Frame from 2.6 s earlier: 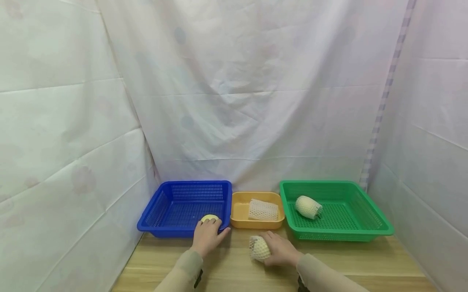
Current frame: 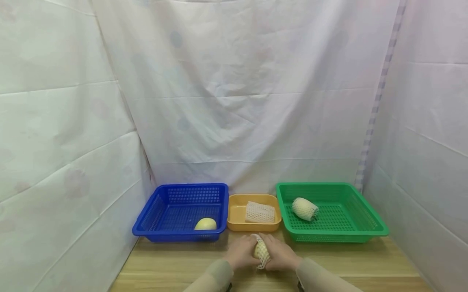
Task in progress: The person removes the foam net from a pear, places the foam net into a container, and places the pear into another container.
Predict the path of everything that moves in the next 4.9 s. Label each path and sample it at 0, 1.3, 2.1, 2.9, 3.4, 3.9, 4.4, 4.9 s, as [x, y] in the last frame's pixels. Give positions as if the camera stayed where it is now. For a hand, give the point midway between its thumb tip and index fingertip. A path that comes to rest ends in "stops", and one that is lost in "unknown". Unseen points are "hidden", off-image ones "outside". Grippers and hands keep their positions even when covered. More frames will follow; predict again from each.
yellow pear: [260, 251] [259, 249] [257, 249] [259, 250] [259, 250] [256, 249] [253, 248] [250, 248]
left hand: [260, 256] [258, 254] [258, 253] [260, 255] [259, 253] [257, 251] [254, 251] [250, 252]
right hand: [263, 253] [261, 253] [264, 252] [265, 252] [264, 250] [265, 248] [267, 247] [269, 245]

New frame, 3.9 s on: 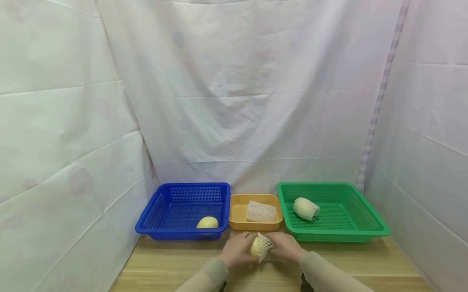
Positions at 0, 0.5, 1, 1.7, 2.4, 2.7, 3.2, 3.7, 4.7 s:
yellow pear: [257, 247] [254, 247] [251, 247] [246, 248] [242, 247] stops
white foam net: [265, 247] [266, 245] [268, 243] [271, 242] [270, 236] [268, 232] [269, 216] [264, 203] [259, 210]
left hand: [258, 250] [255, 249] [251, 250] [245, 251] stops
right hand: [265, 247] [268, 246] [270, 244] [274, 243] [272, 236] [271, 230] [270, 214] [267, 202] [261, 209]

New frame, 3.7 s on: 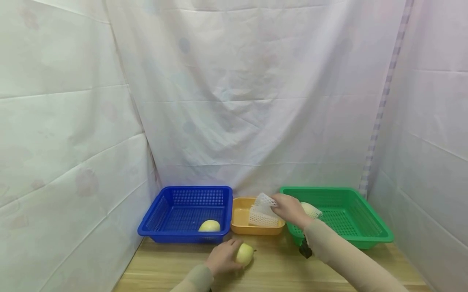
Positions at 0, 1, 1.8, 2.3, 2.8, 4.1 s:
white foam net: [266, 207] [261, 214] [261, 216] [261, 216] stops
right hand: [270, 206] [263, 213] [263, 217] [264, 211] [265, 208] [257, 223]

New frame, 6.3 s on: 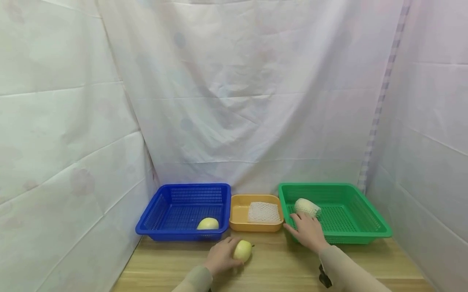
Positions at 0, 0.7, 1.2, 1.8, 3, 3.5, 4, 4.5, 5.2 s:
yellow pear: [242, 250] [242, 250] [242, 250] [245, 250] [247, 242] [250, 238] [253, 233] [250, 225] [243, 214]
left hand: [243, 254] [243, 254] [243, 254] [245, 253] [247, 243] [250, 240] [253, 235] [251, 226] [244, 215]
right hand: [287, 223] [291, 232] [291, 233] stops

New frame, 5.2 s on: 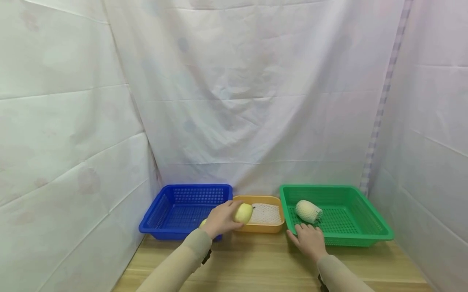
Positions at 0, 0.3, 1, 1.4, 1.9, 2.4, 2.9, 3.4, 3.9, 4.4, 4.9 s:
yellow pear: [243, 213] [237, 211] [222, 204] [214, 202] [207, 203] [201, 205] [199, 208] [196, 211] [194, 212] stops
left hand: [244, 215] [239, 211] [222, 205] [215, 203] [208, 204] [203, 207] [199, 209] [196, 212] [194, 215] stops

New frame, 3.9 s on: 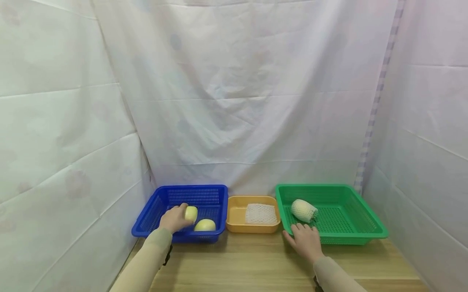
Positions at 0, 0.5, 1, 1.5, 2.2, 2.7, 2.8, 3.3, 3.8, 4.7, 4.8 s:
yellow pear: [189, 214] [188, 216] [189, 216] [189, 217] [188, 219] [188, 220] [189, 221] [188, 222] stops
left hand: [189, 216] [187, 217] [188, 218] [189, 218] [187, 221] [188, 223] [188, 223] [188, 224] [187, 225] stops

